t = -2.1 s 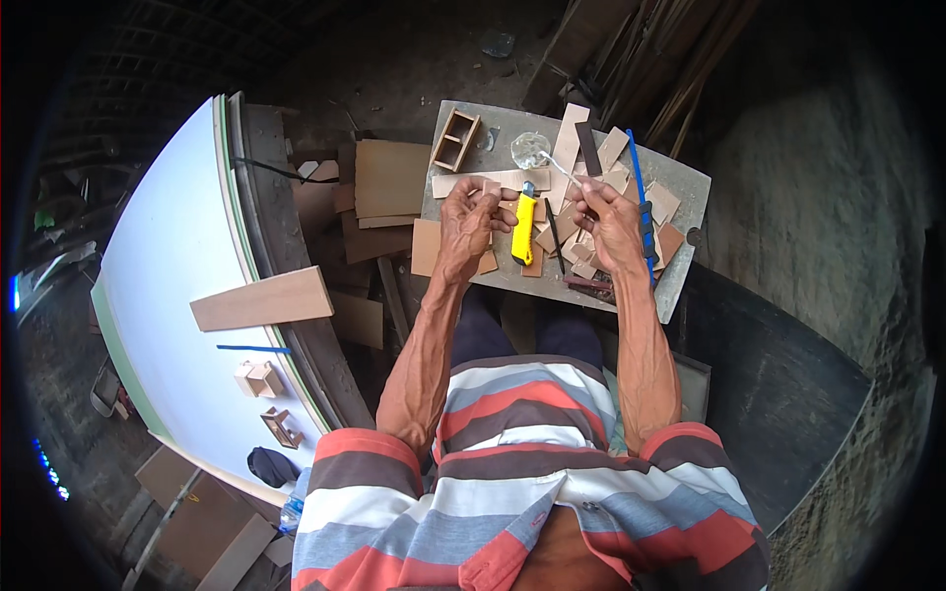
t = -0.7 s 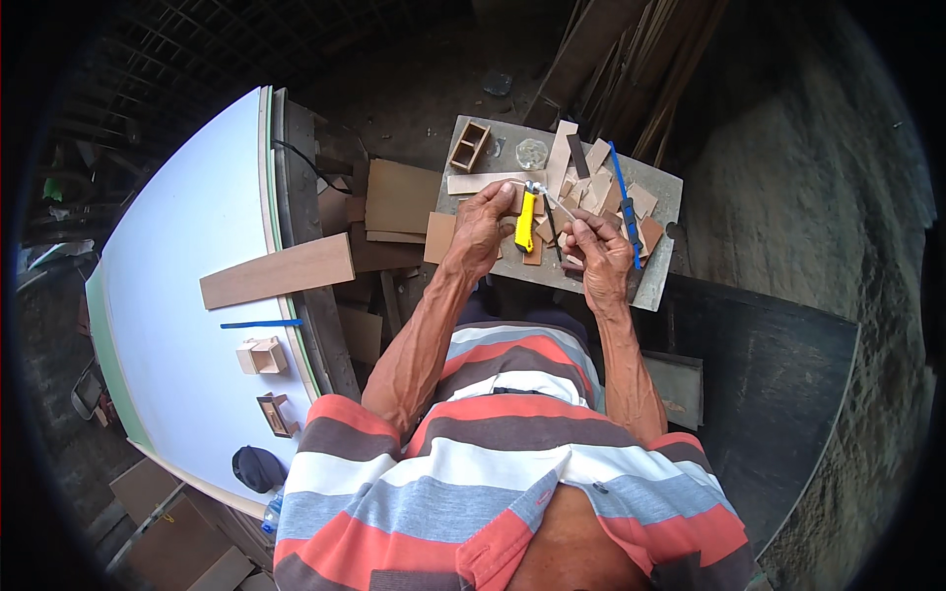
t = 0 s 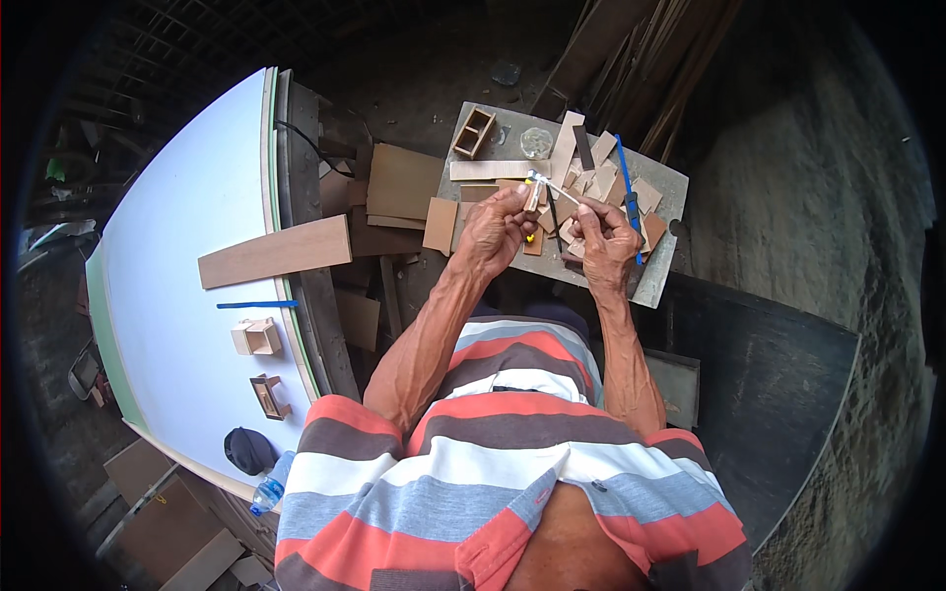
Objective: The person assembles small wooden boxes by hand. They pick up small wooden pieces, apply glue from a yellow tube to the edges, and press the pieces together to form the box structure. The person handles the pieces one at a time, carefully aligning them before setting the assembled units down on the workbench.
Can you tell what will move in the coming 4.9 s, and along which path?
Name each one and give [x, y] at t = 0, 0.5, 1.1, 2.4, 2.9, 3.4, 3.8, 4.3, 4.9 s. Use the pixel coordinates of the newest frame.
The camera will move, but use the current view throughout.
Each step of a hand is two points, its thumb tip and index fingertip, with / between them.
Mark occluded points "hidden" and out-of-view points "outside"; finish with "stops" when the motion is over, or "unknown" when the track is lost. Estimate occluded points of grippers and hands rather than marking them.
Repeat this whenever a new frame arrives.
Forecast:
thin glue applicator stick: [559, 189] [549, 200] [544, 208] [545, 198] [541, 201] [546, 196] [553, 195] [580, 240] [588, 251]
small wooden side piece: [532, 195] [524, 195] [521, 195] [518, 196] [519, 198] [525, 201] [517, 209] [454, 223] [446, 207]
left hand: [522, 188]/[529, 192] [513, 188]/[522, 191] [511, 192]/[515, 194] [510, 197]/[516, 196] [509, 197]/[515, 196] [513, 198]/[517, 202] [504, 207]/[509, 207] [452, 226]/[447, 227] [453, 213]/[422, 201]
right hand: [583, 209]/[579, 201] [569, 220]/[567, 210] [570, 221]/[566, 212] [565, 217]/[562, 208] [565, 221]/[560, 212] [570, 216]/[567, 208] [575, 217]/[572, 210] [591, 249]/[589, 243] [602, 264]/[601, 259]

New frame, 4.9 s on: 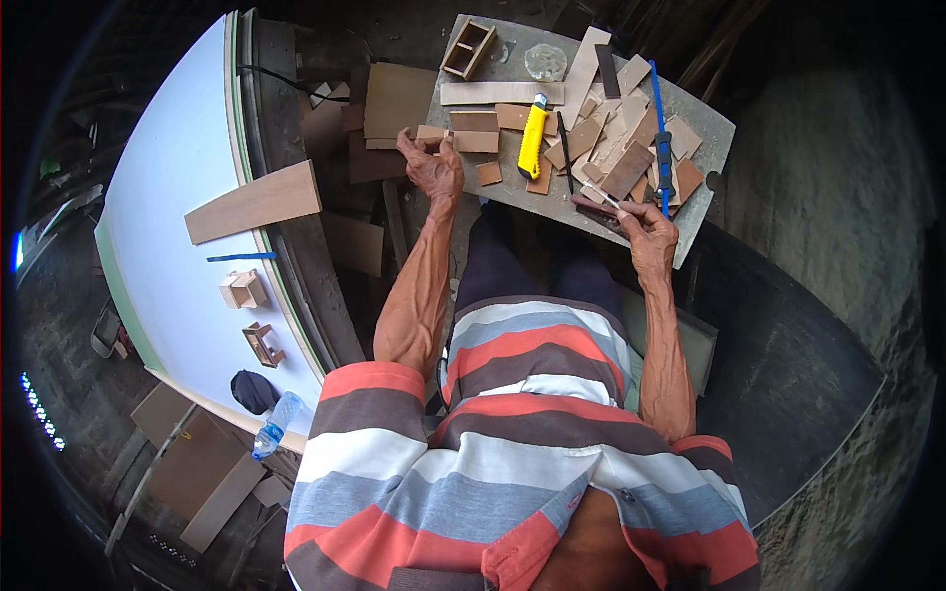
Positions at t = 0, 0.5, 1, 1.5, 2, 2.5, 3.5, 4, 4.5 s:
thin glue applicator stick: [605, 195] [602, 197] [595, 197] [588, 176] [593, 158] [645, 184] [660, 191] [646, 170] [599, 151]
small wooden side piece: [432, 139] [434, 139] [439, 139] [449, 142] stops
small wooden side piece: hidden hidden hidden hidden hidden hidden [578, 138] [603, 160] [581, 141]
left hand: [446, 142]/[409, 129] [448, 142]/[411, 128] [456, 139]/[423, 125] [469, 154]/[422, 135] [487, 196]/[453, 176] [588, 180]/[589, 160] [581, 180]/[592, 163] [603, 157]/[604, 157] [573, 134]/[576, 137]
right hand: [621, 214]/[620, 207] [619, 214]/[618, 207] [616, 213]/[614, 205] [602, 194]/[603, 186] [605, 177]/[606, 172] [656, 204]/[659, 204] [661, 214]/[658, 210] [652, 200]/[652, 190] [611, 180]/[611, 170]

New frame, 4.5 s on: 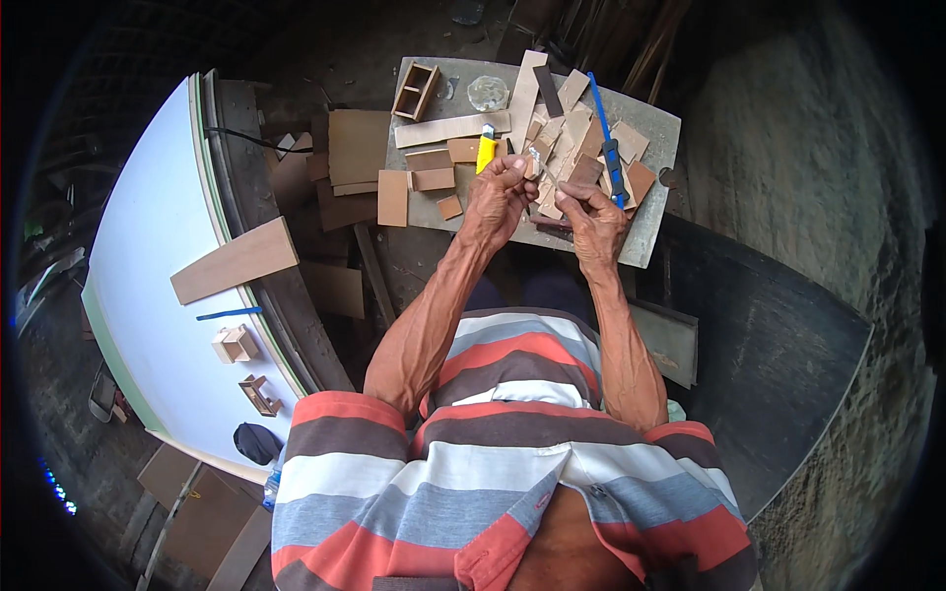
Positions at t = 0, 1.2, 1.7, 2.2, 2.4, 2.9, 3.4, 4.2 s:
thin glue applicator stick: [547, 171] [547, 173] [551, 175] [540, 164] [524, 116] [501, 95] [497, 98] [506, 96]
small wooden side piece: [529, 165] [525, 168] [526, 173] [499, 170] [498, 168] [506, 157] [506, 155] [493, 151]
left hand: [520, 160]/[524, 162] [512, 162]/[517, 162] [513, 170]/[519, 168] [491, 166]/[493, 165] [493, 162]/[485, 149] [502, 153]/[464, 118] [500, 157]/[469, 116] [483, 147]/[455, 131]
right hand: [562, 198]/[561, 188] [567, 200]/[566, 189] [570, 200]/[568, 190] [563, 187]/[559, 177] [552, 134]/[551, 126] [519, 100]/[513, 95] [512, 102]/[507, 99] [529, 104]/[529, 101]

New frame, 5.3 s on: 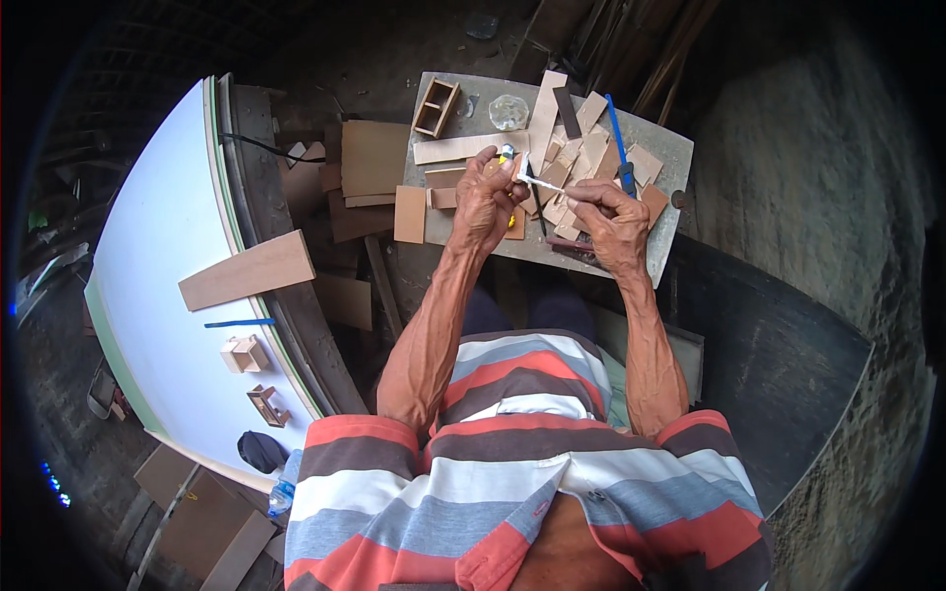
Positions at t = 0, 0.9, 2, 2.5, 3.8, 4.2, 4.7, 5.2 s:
thin glue applicator stick: [544, 183] [555, 172] [562, 176] [559, 182] [558, 174] [553, 182] [547, 187] [546, 200]
left hand: [508, 164]/[495, 148] [512, 170]/[501, 151] [518, 175]/[514, 158] [514, 174]/[509, 156] [514, 180]/[513, 166] [513, 179]/[513, 166] [511, 177]/[510, 164] [504, 180]/[500, 165]
right hand: [575, 202]/[572, 191] [580, 200]/[577, 189] [583, 195]/[580, 187] [580, 206]/[574, 200] [578, 198]/[577, 190] [576, 203]/[575, 195] [568, 209]/[566, 199] [567, 217]/[563, 210]

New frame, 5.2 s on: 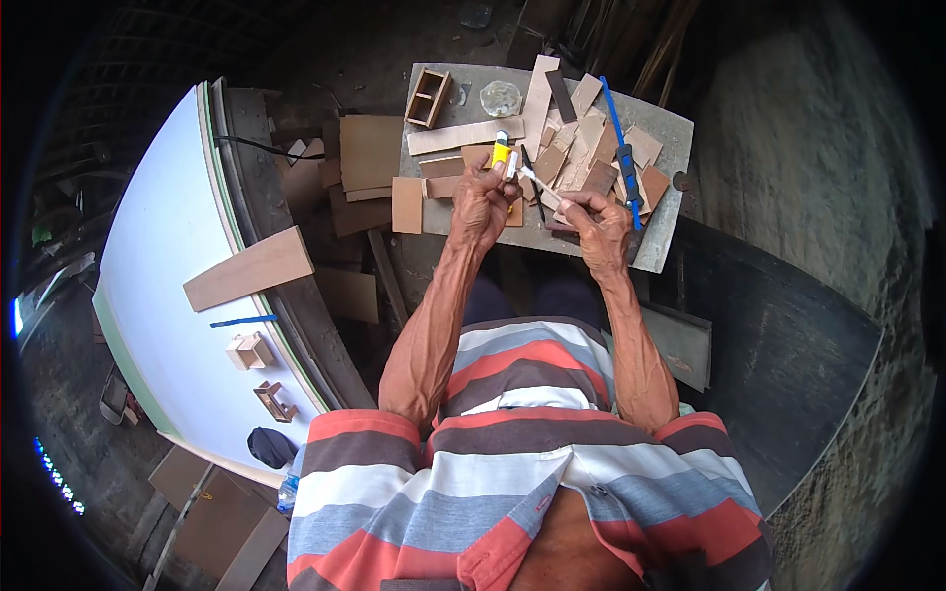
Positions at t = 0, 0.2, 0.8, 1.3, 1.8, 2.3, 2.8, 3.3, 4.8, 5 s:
thin glue applicator stick: [542, 185] [542, 168] [537, 175] [556, 159] [520, 96] [517, 99] hidden hidden hidden hidden
small wooden side piece: [424, 188] [424, 188] [424, 188] [424, 188] [424, 188] [424, 188] [424, 188] [424, 188] [427, 167] [432, 143]
small wooden side piece: [510, 165] [513, 166] [512, 164] [518, 182] [478, 202] [464, 191] [465, 186] [468, 184] [469, 189] [481, 175]
L-shaped wooden box assembly: [442, 177] [442, 177] [442, 177] [442, 177] [442, 177] [442, 177] [442, 177] [442, 177] [449, 171] [458, 156]
left hand: [500, 166]/[495, 152] [500, 165]/[494, 151] [502, 164]/[498, 154] [504, 176]/[500, 162] [475, 208]/[462, 187] [463, 200]/[458, 197] [469, 189]/[462, 189] [473, 189]/[463, 188] [435, 194]/[439, 194] [436, 184]/[426, 167]
right hand: [564, 201]/[560, 194] [565, 190]/[562, 183] [557, 192]/[557, 185] [566, 178]/[567, 171] [538, 99]/[540, 93] [525, 98]/[532, 92] [576, 146]/[579, 144] [583, 163]/[586, 162] [476, 156]/[480, 150] [493, 143]/[497, 138]

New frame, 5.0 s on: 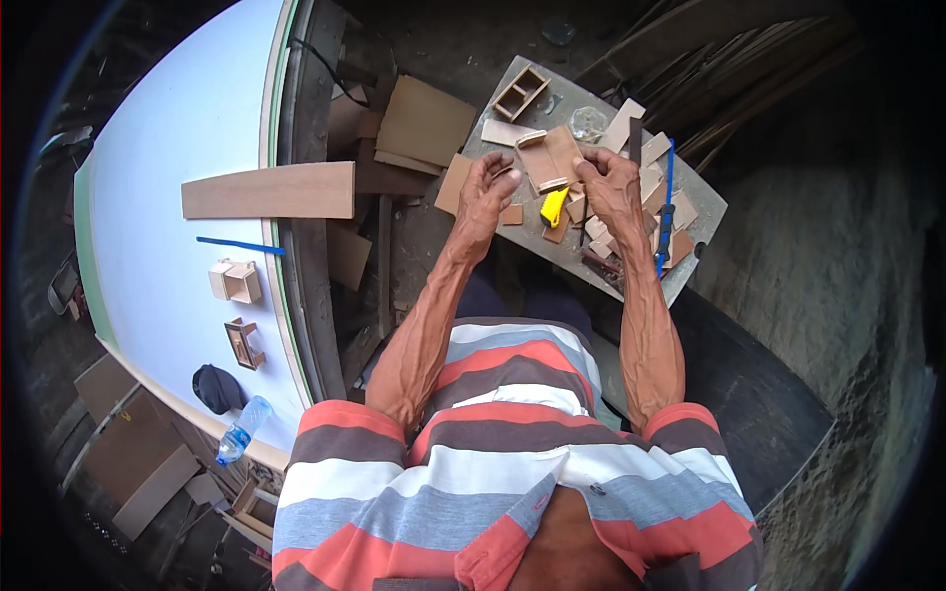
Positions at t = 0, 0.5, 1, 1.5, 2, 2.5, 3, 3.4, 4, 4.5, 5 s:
small wooden side piece: [531, 137] [609, 117] [601, 122] [608, 128] [610, 141] [609, 150] [605, 146] [609, 153] [632, 177] [627, 161] [620, 162]
small wooden side piece: [553, 185] [616, 180] [618, 191] [612, 185] [604, 195] [601, 203] [598, 203] [601, 225] [613, 247] [622, 231] [623, 207]
L-shaped wooden box assembly: [550, 160] [621, 150] [617, 158] [612, 157] [607, 166] [606, 174] [604, 172] [616, 193] [632, 217] [632, 200] [614, 192]
left hand: [518, 177]/[502, 156] [570, 148]/[578, 143] [589, 160]/[601, 133] [590, 159]/[596, 136] [584, 162]/[596, 148] [584, 169]/[594, 155] [579, 170]/[587, 151] [592, 196]/[583, 122] [608, 217]/[610, 161] [605, 194]/[600, 145] [598, 173]/[599, 153]
right hand: [578, 161]/[578, 157] [652, 163]/[646, 152] [660, 166]/[664, 145] [625, 205]/[620, 178] [622, 207]/[615, 186] [616, 219]/[612, 197] [612, 225]/[611, 192] [663, 221]/[673, 171] [638, 192]/[634, 169] [665, 184]/[661, 152] [640, 225]/[634, 194]

